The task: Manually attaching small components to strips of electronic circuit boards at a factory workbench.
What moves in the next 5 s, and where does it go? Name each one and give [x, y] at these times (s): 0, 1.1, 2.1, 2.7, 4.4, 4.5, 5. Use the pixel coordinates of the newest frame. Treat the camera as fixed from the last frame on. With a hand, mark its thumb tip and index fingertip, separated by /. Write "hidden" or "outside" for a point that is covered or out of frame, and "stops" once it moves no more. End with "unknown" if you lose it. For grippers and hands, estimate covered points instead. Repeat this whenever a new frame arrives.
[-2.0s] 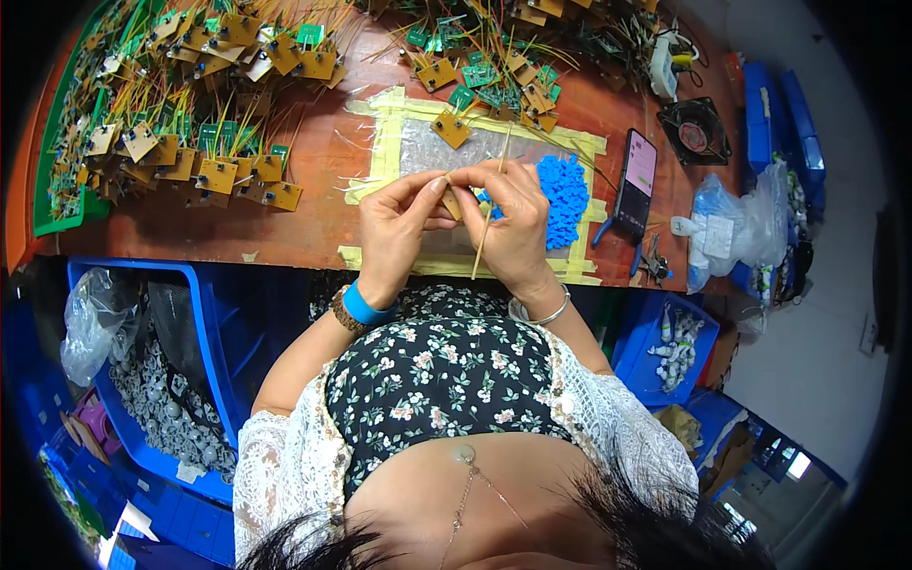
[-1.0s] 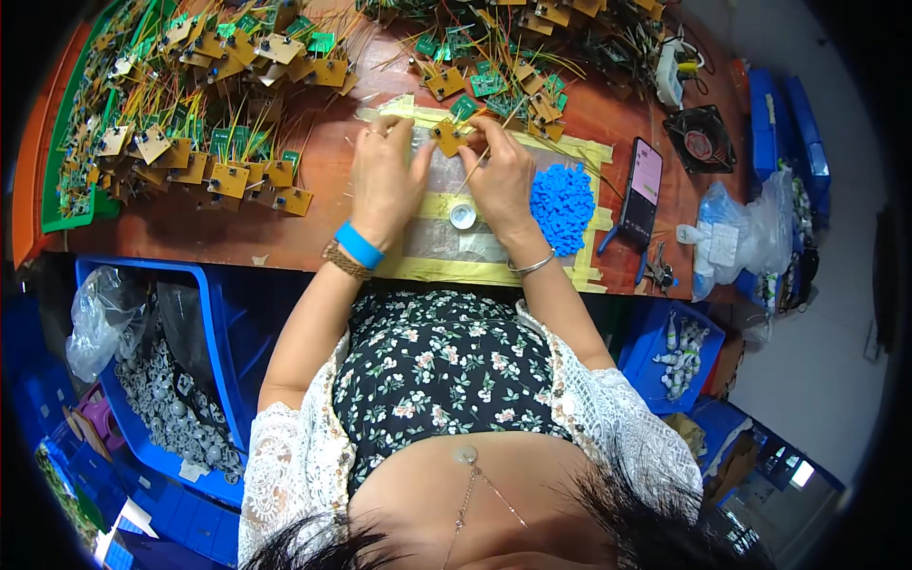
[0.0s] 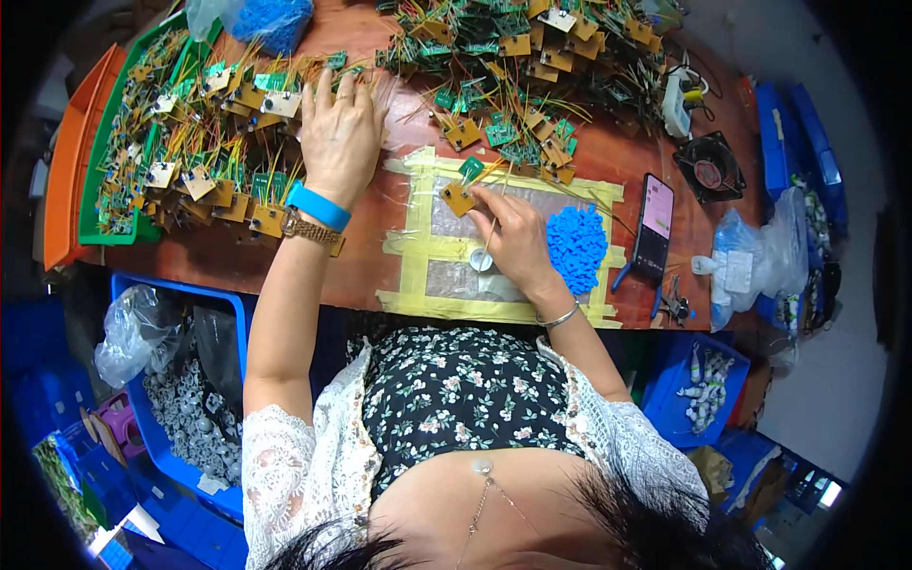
thin wooden stick: [487, 242] hidden hidden hidden [550, 297] stops
brown wired circuit board: [457, 198] hidden [476, 172] [480, 167] [442, 244] [443, 244] [463, 250]
left hand: [381, 108]/[359, 81] [445, 25]/[438, 23] [367, 30]/[349, 21] [374, 146]/[365, 118] [442, 258]/[436, 223] [443, 258]/[436, 223] [459, 265]/[453, 232]
right hand: [478, 216]/[478, 189] [467, 178]/[463, 147] [469, 118]/[471, 82] [481, 179]/[489, 150] [515, 264]/[504, 273] [515, 263]/[504, 272] [518, 262]/[485, 268]

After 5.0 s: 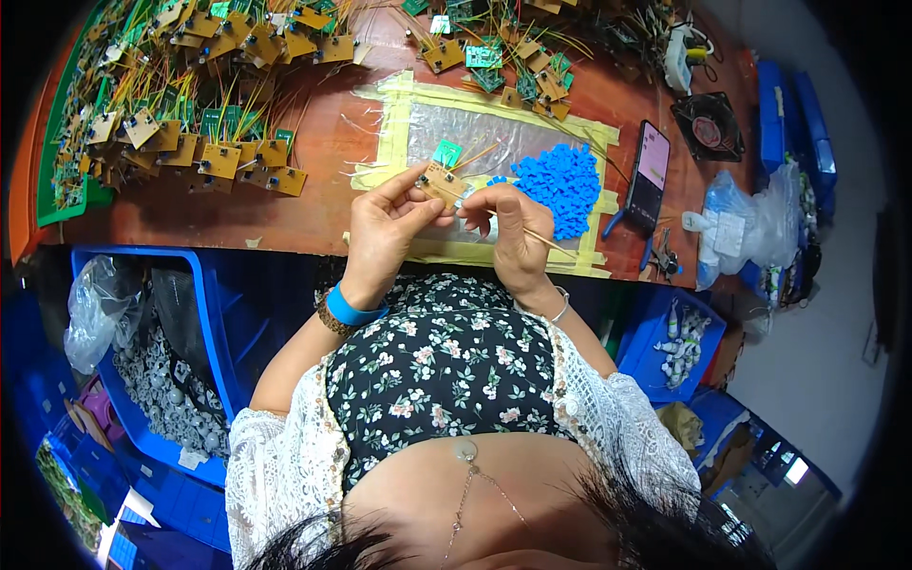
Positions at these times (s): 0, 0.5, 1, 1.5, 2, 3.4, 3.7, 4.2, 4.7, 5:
thin wooden stick: [544, 241] [532, 258] [565, 240] [511, 237] [500, 253] [497, 140] [504, 152] [518, 177] [524, 225] [544, 235]
brown wired circuit board: [443, 185] [443, 184] [445, 183] [429, 176] [451, 186] [357, 155] [309, 173] stops
brown wired circuit board: hidden hidden hidden hidden hidden hidden hidden [460, 121] [375, 143] [402, 186]
left hand: [438, 202]/[431, 165] [440, 202]/[431, 164] [442, 202]/[430, 164] [430, 195]/[417, 154] [455, 207]/[455, 165] [340, 158]/[344, 135] [295, 177]/[291, 158] [455, 133]/[452, 114] [369, 143]/[364, 120] [390, 176]/[390, 153]
right hand: [510, 199]/[469, 205] [483, 206]/[462, 208] [534, 192]/[498, 196] [496, 189]/[497, 178] [468, 199]/[470, 187] [483, 99]/[490, 79] [501, 73]/[506, 62] [482, 127]/[504, 114] [503, 153]/[487, 128] [526, 193]/[487, 203]

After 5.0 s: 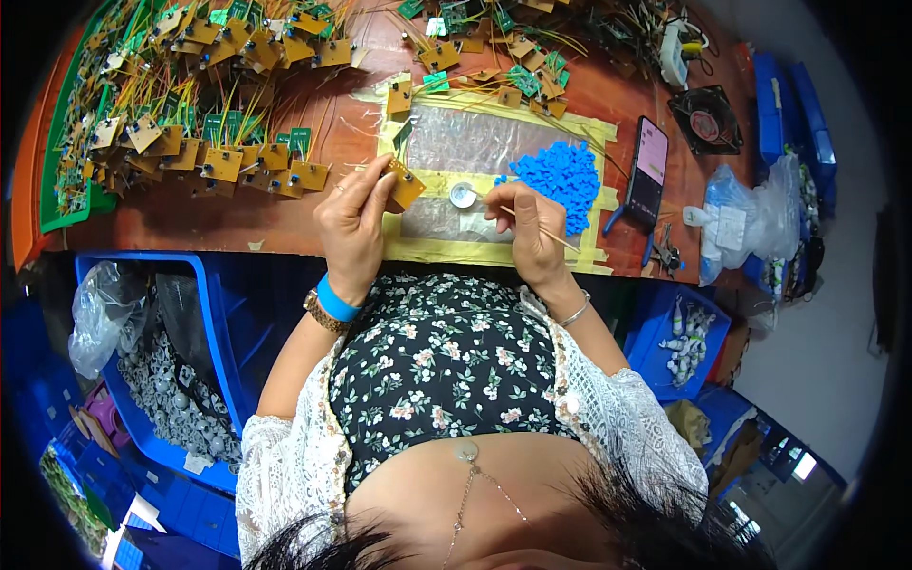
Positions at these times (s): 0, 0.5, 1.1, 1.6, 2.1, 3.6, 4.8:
thin wooden stick: [544, 232] [556, 239] [562, 250] [567, 259] [524, 227] [493, 193] [541, 236]
brown wired circuit board: [403, 187] [424, 190] [440, 190] [425, 186] [430, 188] [379, 177] [315, 176]
brown wired circuit board: [399, 97] [399, 97] [399, 97] [399, 97] [399, 97] [399, 97] [416, 183]
left hand: [392, 177]/[391, 155] [419, 203]/[416, 168] [432, 206]/[428, 170] [423, 201]/[416, 166] [427, 201]/[423, 165] [361, 174]/[368, 154] [405, 176]/[406, 157]
right hand: [526, 190]/[488, 203] [536, 196]/[488, 210] [495, 204]/[461, 210] [510, 205]/[501, 202] [500, 185]/[503, 172] [434, 149]/[437, 133] [506, 197]/[486, 207]

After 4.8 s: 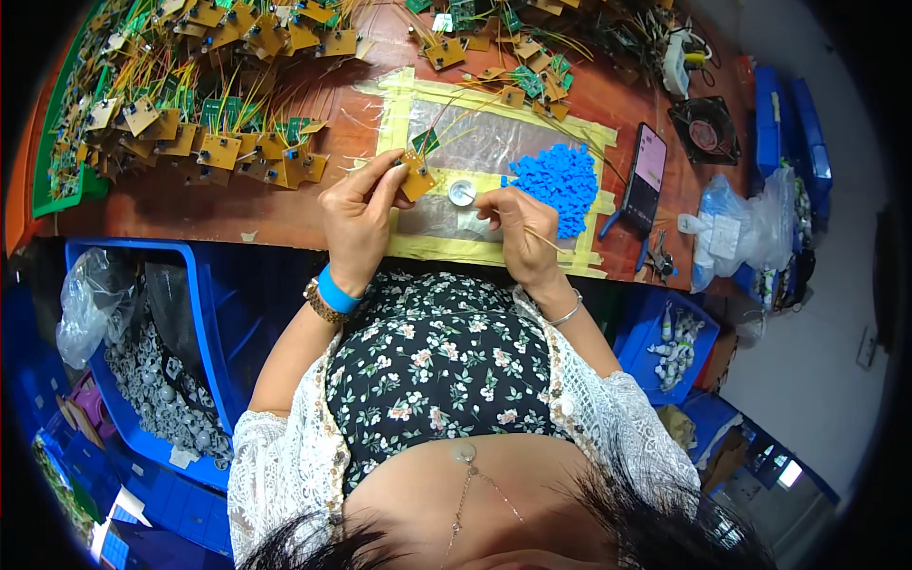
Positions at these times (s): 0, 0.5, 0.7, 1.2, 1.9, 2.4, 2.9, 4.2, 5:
thin wooden stick: [539, 237] [540, 227] [537, 225] [588, 267] [512, 221] [490, 246] [487, 246] [462, 124] [469, 166]
brown wired circuit board: [415, 178] [439, 186] [443, 187] [435, 179] [442, 182] [446, 193] [446, 196] [290, 149] [290, 149]
brown wired circuit board: hidden hidden hidden hidden hidden hidden hidden [445, 92] [438, 131]
left hand: [403, 170]/[405, 151] [431, 198]/[429, 164] [435, 197]/[434, 165] [430, 192]/[426, 159] [436, 194]/[432, 160] [445, 202]/[447, 170] [449, 200]/[452, 173] [405, 142]/[404, 116] [396, 147]/[409, 133]
right hand: [505, 196]/[483, 205] [527, 187]/[474, 198] [514, 188]/[469, 195] [538, 196]/[511, 194] [498, 184]/[504, 176] [461, 190]/[467, 176] [463, 188]/[464, 179] [448, 104]/[475, 71] [451, 149]/[478, 110]

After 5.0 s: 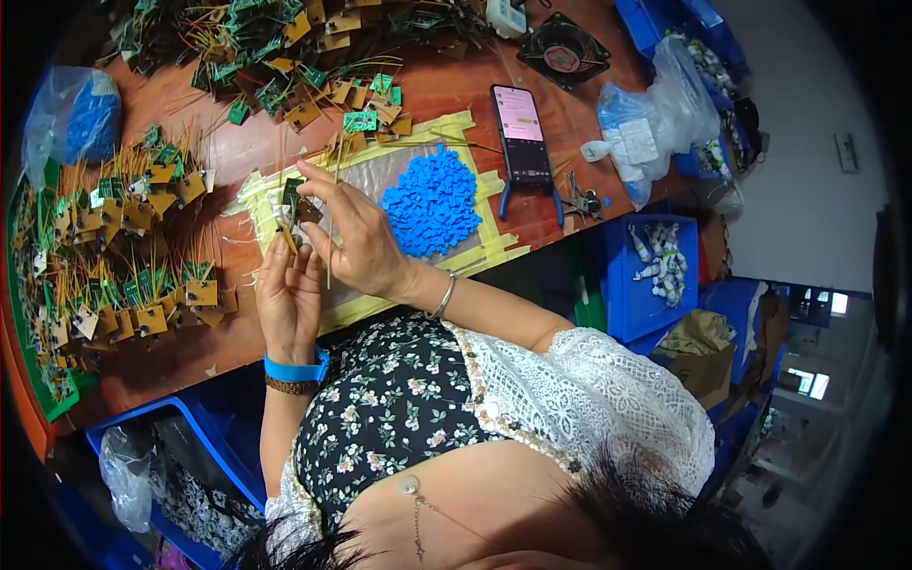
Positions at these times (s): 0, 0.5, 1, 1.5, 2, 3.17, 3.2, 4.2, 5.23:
thin wooden stick: [332, 235] [336, 210] [346, 231] [470, 196] [561, 177] [556, 182] [556, 181] [576, 146] [369, 235]
brown wired circuit board: [286, 238] [288, 234] [292, 224] [299, 223] [301, 223] [300, 221] [301, 221] [300, 221] [291, 236]
brown wired circuit board: [305, 212] [312, 203] [293, 190] [315, 199] [315, 199] [315, 199] [315, 199] [315, 199] [303, 201]
left hand: [279, 246]/[285, 227] [279, 239]/[295, 218] [283, 228]/[286, 212] [291, 230]/[295, 219] [293, 229]/[296, 216] [292, 229]/[297, 215] [292, 228]/[297, 216] [293, 229]/[296, 216] [278, 244]/[283, 216]
right hand: [313, 228]/[310, 186] [318, 224]/[315, 171] [316, 203]/[319, 185] [503, 166]/[500, 164] [550, 156]/[548, 152] [546, 161]/[544, 159] [546, 160]/[543, 158] [566, 136]/[560, 132] [312, 225]/[322, 197]

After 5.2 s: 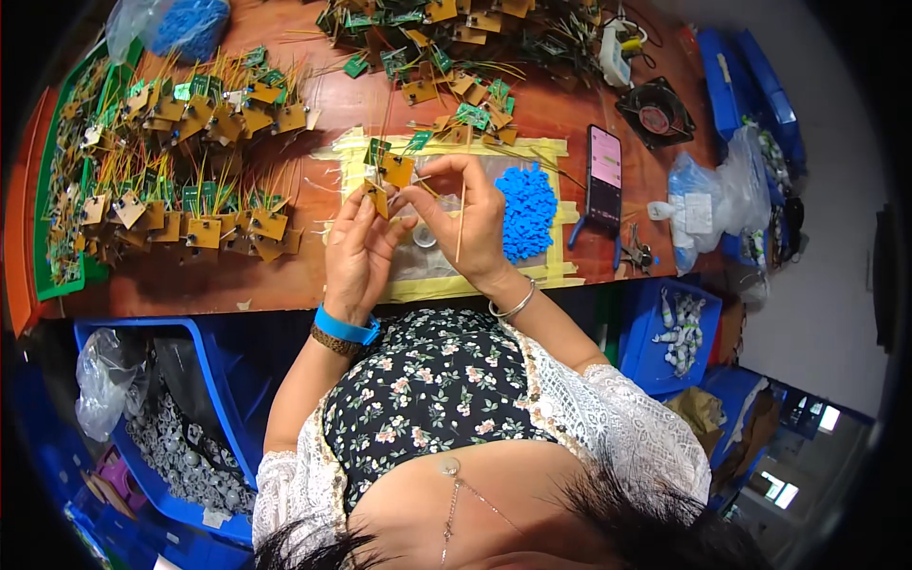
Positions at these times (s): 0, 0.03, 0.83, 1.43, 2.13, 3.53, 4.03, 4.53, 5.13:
thin wooden stick: [460, 221] [461, 218] [476, 223] [488, 243] [500, 264] [502, 271] [491, 255] [483, 243] [451, 268]
brown wired circuit board: [376, 198] [376, 198] [400, 204] [359, 210] [376, 220] [414, 228] [399, 219] [399, 220] [412, 236]
brown wired circuit board: [398, 170] [396, 168] [396, 174] [455, 135] stops
left hand: [362, 201]/[373, 177] [364, 201]/[375, 178] [386, 210]/[387, 187] [353, 215]/[347, 187] [369, 222]/[368, 199] [410, 244]/[402, 208] [401, 235]/[388, 199] [399, 236]/[389, 199] [414, 241]/[411, 206]
right hand: [407, 194]/[427, 171] [409, 190]/[429, 169] [417, 189]/[436, 177] [495, 139]/[491, 130] [465, 229]/[445, 247] [445, 244]/[436, 252] [481, 197]/[478, 182] [471, 203]/[467, 198] [423, 224]/[417, 213]

